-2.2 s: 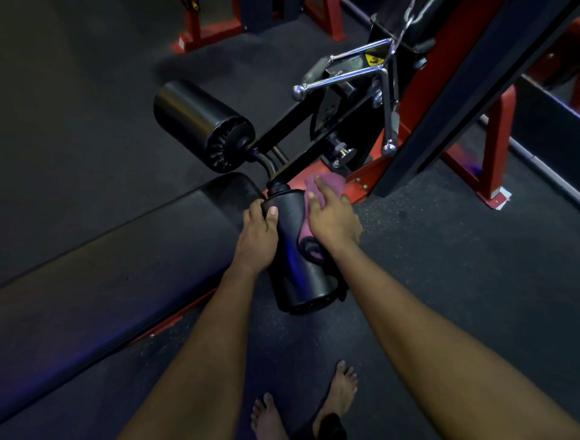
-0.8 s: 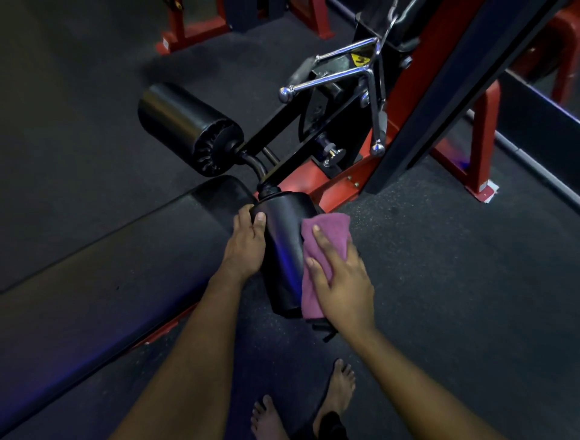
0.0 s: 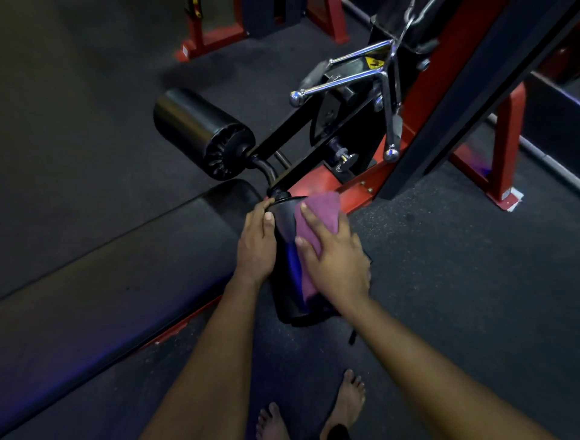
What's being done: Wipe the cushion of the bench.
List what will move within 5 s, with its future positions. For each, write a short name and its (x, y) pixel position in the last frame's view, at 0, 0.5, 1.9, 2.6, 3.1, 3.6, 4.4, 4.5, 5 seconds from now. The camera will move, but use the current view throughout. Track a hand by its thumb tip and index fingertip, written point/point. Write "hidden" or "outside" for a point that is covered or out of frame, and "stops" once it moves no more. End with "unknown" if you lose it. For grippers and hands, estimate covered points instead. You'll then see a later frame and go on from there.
pink cleaning cloth with black trim: (317, 238) (327, 267) (319, 234) (310, 236) (326, 262) (333, 260) (318, 261) (308, 237) (317, 261)
right hand: (299, 234)/(308, 200) (313, 264)/(322, 229) (299, 227)/(308, 195) (295, 233)/(303, 197) (310, 259)/(319, 226) (321, 242)/(332, 216) (293, 259)/(304, 223) (282, 234)/(291, 197) (289, 260)/(301, 224)

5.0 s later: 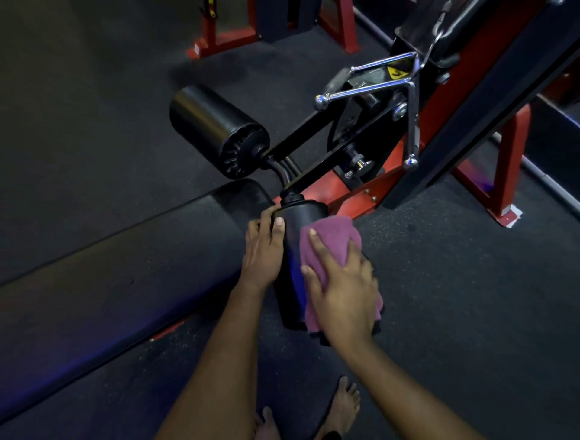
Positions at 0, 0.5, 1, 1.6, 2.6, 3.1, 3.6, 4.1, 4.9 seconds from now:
pink cleaning cloth with black trim: (333, 265) (343, 265) (342, 244) (340, 233) (337, 260) (356, 271) (340, 329) outside outside
left hand: (278, 219)/(277, 207) (277, 219)/(278, 208) (271, 221)/(276, 214) (280, 223)/(272, 218) (290, 217)/(281, 220) (288, 214)/(269, 211) (221, 285)/(218, 269) outside outside
right hand: (304, 262)/(318, 227) (332, 246)/(343, 221) (332, 217)/(338, 199) (326, 212)/(335, 189) (322, 257)/(333, 222) (353, 248)/(357, 231) (335, 307)/(354, 272) outside outside

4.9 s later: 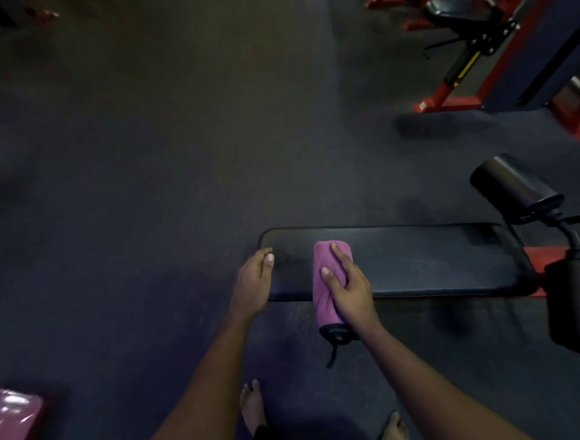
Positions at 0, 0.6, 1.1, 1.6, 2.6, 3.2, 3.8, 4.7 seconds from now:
pink cleaning cloth with black trim: (331, 289) (273, 280) (277, 272) (276, 281) (268, 274) (272, 272) (302, 239) (278, 243)
left hand: (268, 255)/(272, 251) (239, 243)/(245, 240) (260, 237)/(267, 232) (256, 239)/(262, 234) (240, 264)/(246, 259) (239, 264)/(245, 257) (251, 256)/(257, 253) (249, 256)/(254, 253)
right hand: (324, 269)/(334, 245) (267, 268)/(280, 246) (262, 270)/(268, 253) (260, 277)/(261, 262) (255, 273)/(253, 263) (259, 270)/(259, 260) (288, 233)/(291, 225) (266, 246)/(264, 236)

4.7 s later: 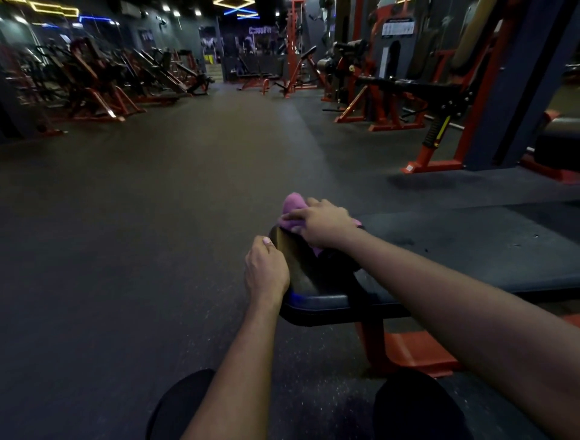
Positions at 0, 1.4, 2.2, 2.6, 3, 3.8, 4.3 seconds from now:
pink cleaning cloth with black trim: (308, 223) (325, 222) (310, 197) (317, 187) (311, 200) (308, 191) (300, 168)
left hand: (261, 238)/(268, 241) (327, 194)/(306, 177) (289, 146)/(266, 150) (235, 151)/(251, 148) (251, 196)/(253, 174) (227, 138)/(224, 162) (244, 108)/(253, 141)
right hand: (290, 226)/(283, 217) (341, 183)/(342, 181) (339, 161)/(344, 140) (357, 145)/(353, 132) (371, 130)/(355, 120) (301, 83)/(290, 101) (330, 92)/(321, 97)

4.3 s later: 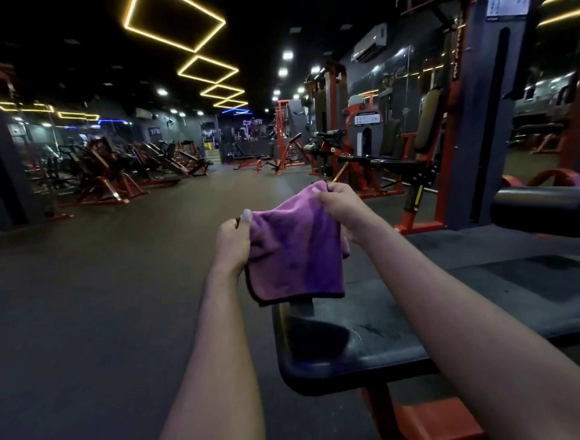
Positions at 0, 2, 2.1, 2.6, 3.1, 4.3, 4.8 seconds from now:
pink cleaning cloth with black trim: (295, 249) (317, 261) (313, 257) (316, 260) (312, 259) (320, 245) (340, 317)
left hand: (250, 208)/(257, 231) (286, 234)/(266, 251) (279, 222)/(254, 235) (270, 227)/(253, 234) (285, 235)/(281, 217) (274, 215)/(289, 205) (297, 289)/(299, 286)
right hand: (314, 193)/(307, 197) (350, 207)/(347, 208) (348, 209)/(346, 209) (341, 199)/(332, 200) (347, 225)/(341, 212) (365, 221)/(363, 215) (370, 304)/(366, 287)

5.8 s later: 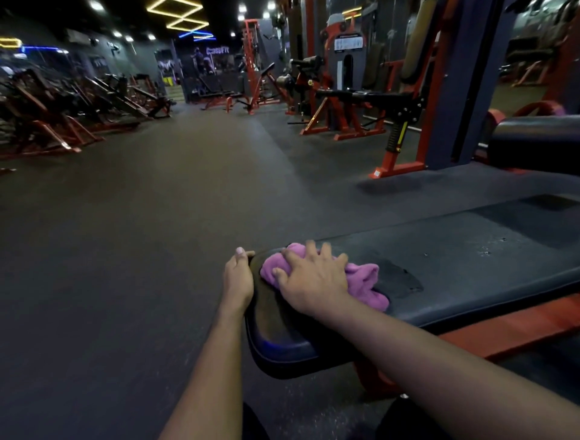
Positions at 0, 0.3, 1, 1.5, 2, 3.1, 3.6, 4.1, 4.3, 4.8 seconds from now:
pink cleaning cloth with black trim: (326, 279) (329, 322) (310, 280) (362, 253) (323, 274) (330, 313) (314, 287) (353, 291) (364, 322) (365, 283)
left hand: (238, 250)/(254, 255) (238, 249)/(254, 254) (240, 250)/(253, 254) (241, 249)/(252, 254) (241, 249)/(253, 255) (242, 248)/(252, 255) (248, 246)/(250, 256) (290, 232)/(288, 241) (291, 232)/(289, 242) (300, 228)/(291, 238)
right hand: (276, 270)/(286, 255) (286, 298)/(285, 254) (283, 265)/(272, 248) (348, 231)/(338, 222) (302, 253)/(294, 239) (304, 284)/(301, 264) (293, 267)/(279, 248) (339, 262)/(326, 247) (353, 287)/(338, 266) (345, 266)/(324, 251)

